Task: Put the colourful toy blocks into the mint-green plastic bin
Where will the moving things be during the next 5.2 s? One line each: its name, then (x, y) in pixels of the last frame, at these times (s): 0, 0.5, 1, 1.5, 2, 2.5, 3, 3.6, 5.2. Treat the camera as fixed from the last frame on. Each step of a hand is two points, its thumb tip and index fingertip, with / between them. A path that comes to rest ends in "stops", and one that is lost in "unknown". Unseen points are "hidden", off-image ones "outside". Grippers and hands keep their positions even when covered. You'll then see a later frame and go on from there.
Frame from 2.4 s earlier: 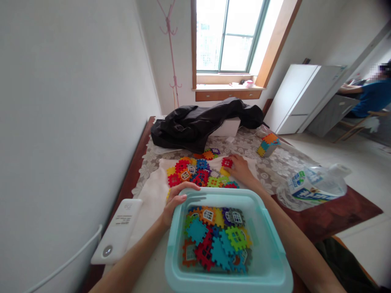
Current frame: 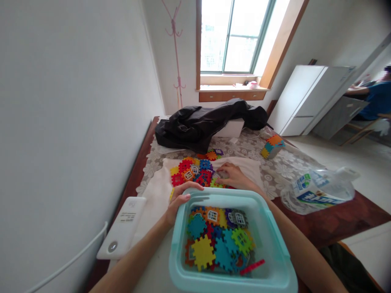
lime green four-pane block: hidden (226, 164) (234, 250) stops
blue square block: (206, 165) (206, 165) (206, 165) (209, 170) (209, 171) (226, 158) (238, 163) (232, 217) hidden
purple block with white window: hidden hidden hidden hidden hidden hidden (234, 165) (228, 236) (228, 236)
red four-pane block: hidden (204, 178) (204, 178) (204, 178) (208, 178) (222, 166) (231, 181) (232, 180) (228, 216)

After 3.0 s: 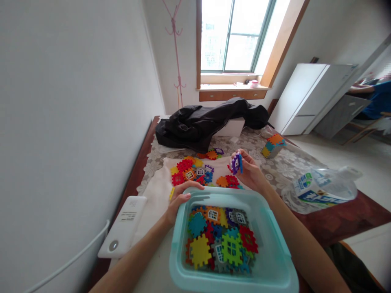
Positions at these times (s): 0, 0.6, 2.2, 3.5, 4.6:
blue square block: (239, 163) (233, 217) hidden hidden hidden
purple block with white window: (235, 164) (230, 236) stops
red four-pane block: (232, 181) (233, 180) (230, 216) stops
right hand: (241, 162)/(238, 156) (232, 188)/(227, 174) (208, 181)/(208, 180) (210, 180)/(206, 173) unknown

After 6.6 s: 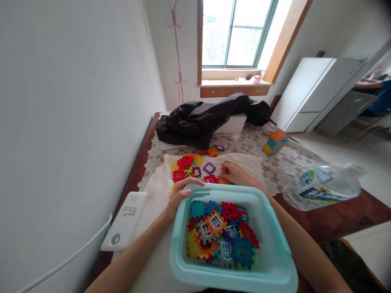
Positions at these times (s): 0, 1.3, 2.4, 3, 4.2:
solid orange block: (224, 179) (238, 161) (237, 247) stops
red window block: hidden (222, 165) (222, 165) (223, 164) (212, 166)
right hand: (219, 175)/(221, 175) (233, 167)/(231, 161) (227, 162)/(222, 160) (221, 168)/(221, 164) (210, 169)/(214, 166)

